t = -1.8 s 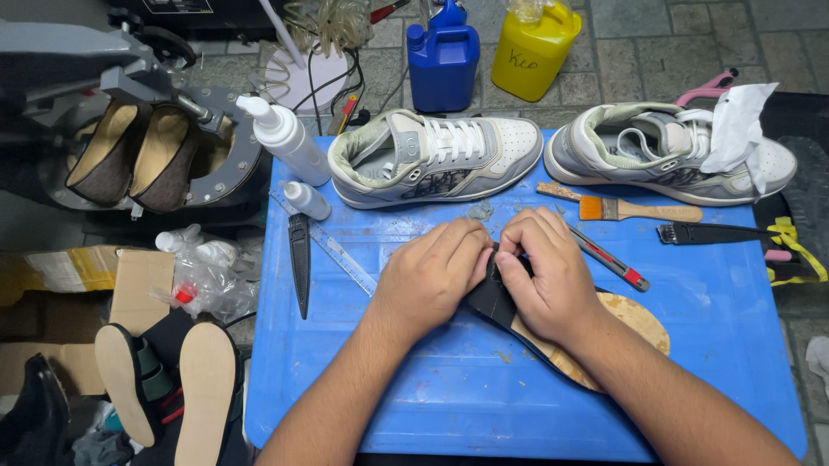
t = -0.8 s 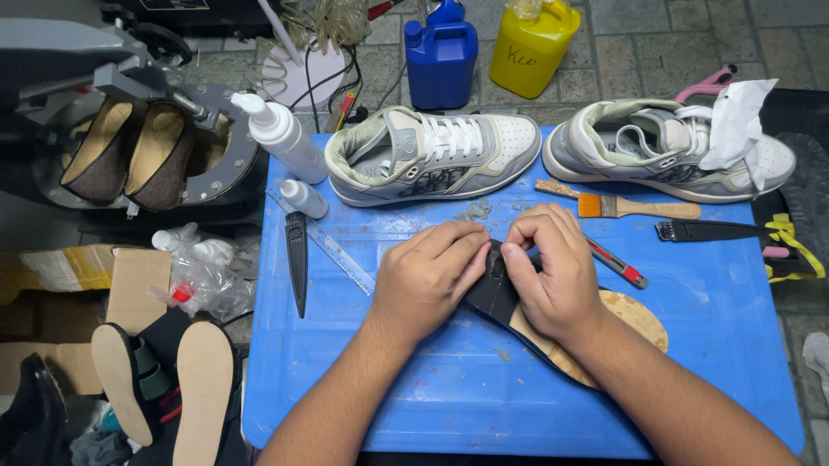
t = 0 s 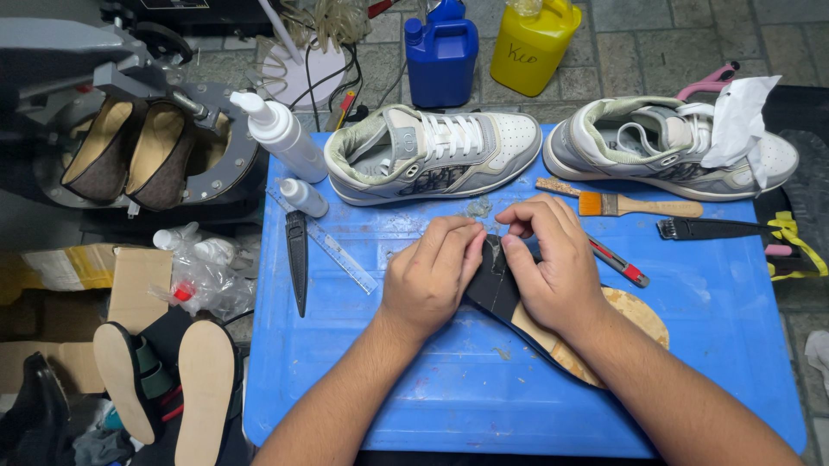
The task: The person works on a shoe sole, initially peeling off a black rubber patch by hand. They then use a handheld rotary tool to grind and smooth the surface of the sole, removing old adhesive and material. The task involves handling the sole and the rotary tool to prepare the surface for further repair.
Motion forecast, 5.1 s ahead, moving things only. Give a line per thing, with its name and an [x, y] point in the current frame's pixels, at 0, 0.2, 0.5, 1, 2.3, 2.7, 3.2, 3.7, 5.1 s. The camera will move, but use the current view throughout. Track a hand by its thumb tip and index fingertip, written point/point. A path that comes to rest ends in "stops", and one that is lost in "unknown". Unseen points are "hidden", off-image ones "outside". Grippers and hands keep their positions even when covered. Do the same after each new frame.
left hand: [482, 239]/[475, 229] [477, 233]/[470, 223] [468, 230]/[467, 222] [445, 218]/[449, 220] [489, 240]/[482, 234] [485, 232]/[483, 231] [498, 246]/[494, 218] [494, 236]/[484, 228] [504, 233]/[500, 225]
right hand: [509, 240]/[506, 223] [506, 243]/[503, 223] [503, 243]/[502, 224] [495, 253]/[496, 235] [523, 224]/[503, 212] [498, 245]/[497, 233] [505, 228]/[509, 226] [509, 223]/[510, 221] [546, 217]/[528, 206]

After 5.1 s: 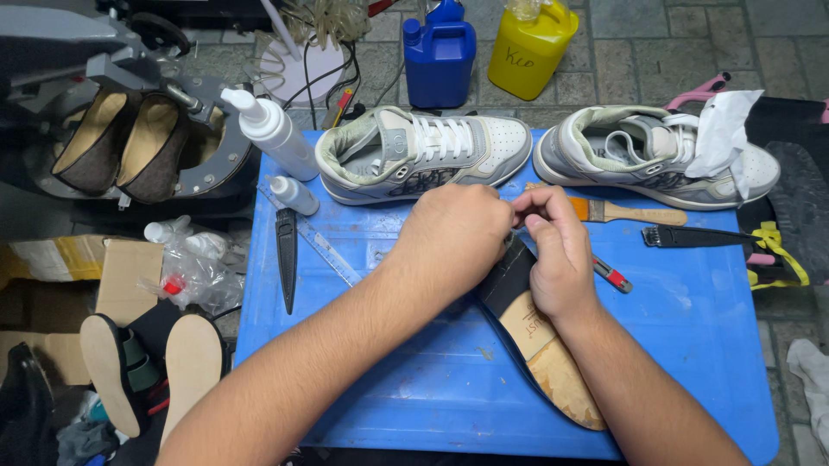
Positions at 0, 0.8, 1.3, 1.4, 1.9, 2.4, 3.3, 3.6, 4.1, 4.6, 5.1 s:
black loafer with tan sole and black heel: [536, 331] [540, 328] [541, 326] [545, 327] [551, 323] [537, 272] [533, 280] [530, 279] [534, 285] stops
left hand: [492, 235]/[487, 227] [480, 239]/[480, 221] [489, 243]/[517, 221] [509, 248]/[530, 226] [488, 260]/[492, 252] [449, 345]/[455, 319] [470, 332]/[462, 313] [466, 330]/[458, 315] [466, 346]/[468, 316] [470, 328]/[465, 325] [466, 322]/[462, 321]
right hand: [534, 221]/[516, 208] [538, 217]/[521, 210] [539, 213]/[523, 209] [536, 213]/[525, 207] [512, 351]/[535, 251] [527, 319]/[462, 286] [482, 340]/[482, 318] [479, 343]/[479, 329] [480, 324]/[487, 318] [488, 323]/[487, 316] [475, 336]/[479, 313]

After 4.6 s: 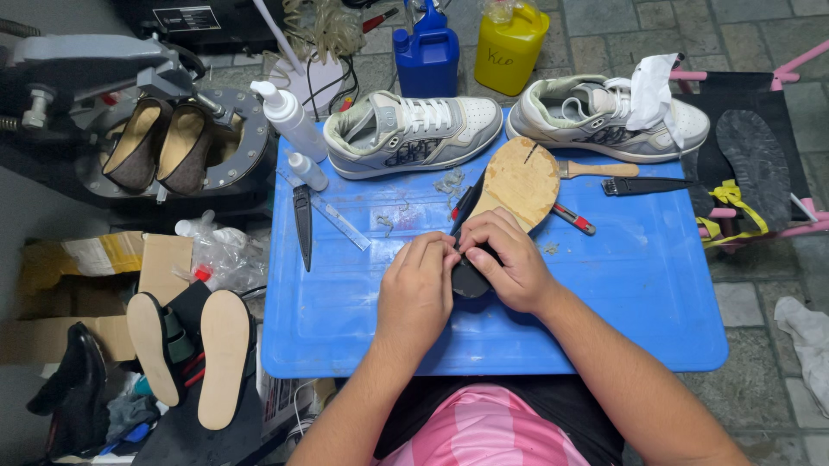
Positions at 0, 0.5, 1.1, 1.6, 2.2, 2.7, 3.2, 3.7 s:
left hand: [453, 254]/[449, 253] [450, 251]/[446, 251] [468, 271]/[457, 245] [457, 257]/[452, 251] [448, 245]/[444, 244] [456, 246]/[441, 240] [463, 251]/[458, 242] [454, 239]/[446, 239]
right hand: [469, 254]/[469, 249] [460, 267]/[462, 247] [468, 256]/[472, 249] [503, 221]/[498, 223] [468, 256]/[464, 237] [460, 252]/[460, 246] [464, 242]/[467, 239] [464, 235]/[466, 235]

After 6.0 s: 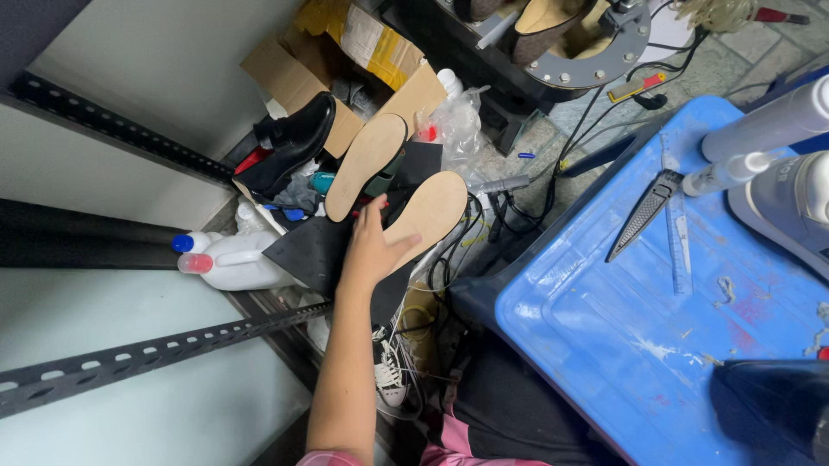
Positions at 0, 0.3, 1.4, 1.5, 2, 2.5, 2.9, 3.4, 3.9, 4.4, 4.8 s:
green-strap sandal with beige sole: [365, 166] [386, 154] [391, 146] [396, 135] [485, 34] outside outside outside stops
green-strap sandal with beige sole: [421, 223] [426, 225] [445, 234] [445, 235] [438, 237] [444, 235] [449, 233] [456, 231] [452, 203] [613, 16] [652, 1]
left hand: [416, 239]/[381, 195] [392, 204]/[350, 153] [396, 192]/[359, 158] [403, 184]/[363, 150] [485, 92]/[449, 50] outside outside [495, 206]/[470, 142] [464, 245]/[444, 190] [600, 71]/[596, 4] [658, 38]/outside

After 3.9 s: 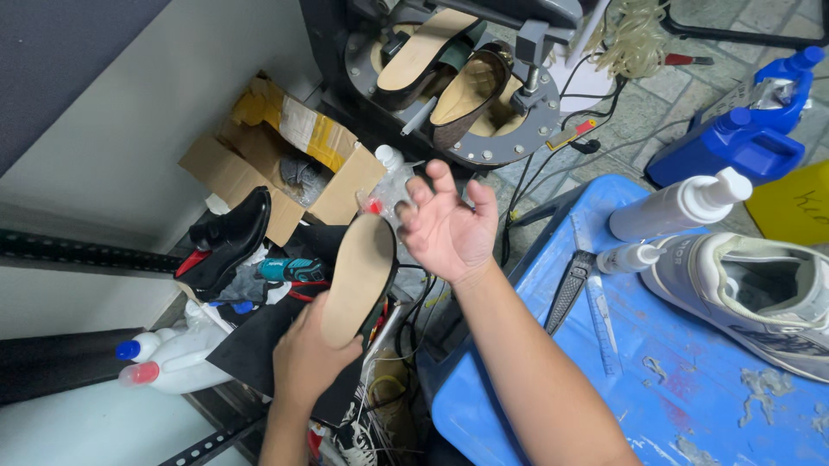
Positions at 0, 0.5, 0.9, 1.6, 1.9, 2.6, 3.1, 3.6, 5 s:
green-strap sandal with beige sole: [359, 281] [460, 88] [497, 62] [503, 68] [505, 64] [495, 70] [499, 93] stops
teal and black rotary tool: [288, 269] [288, 269] [288, 269] [288, 269] [288, 269] [288, 269] [288, 269] [275, 255] [261, 285]
left hand: [360, 336]/[329, 287] [439, 155]/[414, 104] [486, 113]/[462, 66] [496, 119]/[481, 40] [497, 113]/[485, 41] [483, 124]/[468, 54] [297, 281]/[298, 285] [314, 250]/[299, 270] [292, 400]/[298, 334]
right hand: [475, 185]/[436, 173] [468, 251]/[382, 234] [480, 253]/[404, 224] [501, 168]/[490, 167] [503, 166]/[493, 165] [496, 163]/[486, 165] [408, 199]/[406, 197] outside outside

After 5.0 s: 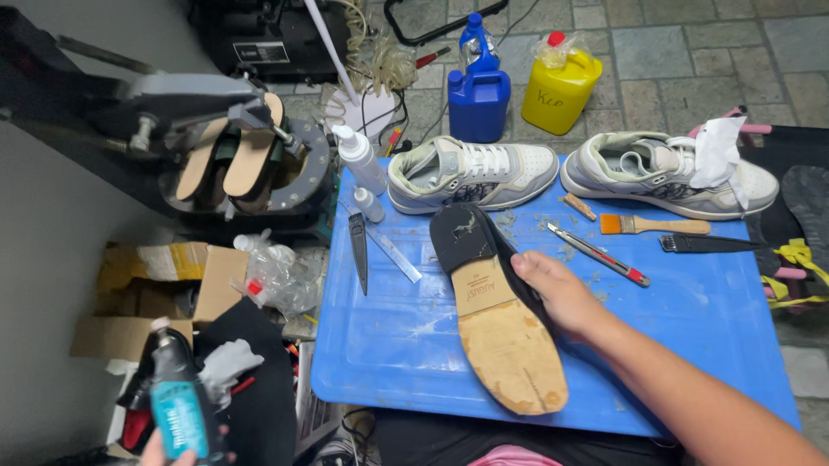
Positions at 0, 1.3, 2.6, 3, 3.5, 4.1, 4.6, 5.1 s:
black loafer with tan sole and black heel: [495, 304] [466, 288] [453, 309] [455, 293] [453, 302] [446, 301] stops
teal and black rotary tool: [181, 404] [581, 296] [544, 311] [646, 296] [577, 289] [555, 284] [549, 300] [556, 298]
left hand: [201, 446]/[191, 402] [570, 390]/[536, 300] [476, 296]/[431, 247] [479, 300]/[445, 217] [474, 311]/[445, 224] stops
right hand: [514, 256]/[506, 277] [622, 260]/[562, 265] [553, 288]/[522, 284] [606, 302]/[608, 269] [554, 311]/[553, 258] [535, 309]/[535, 258] [534, 324]/[529, 274] [536, 321]/[535, 272]

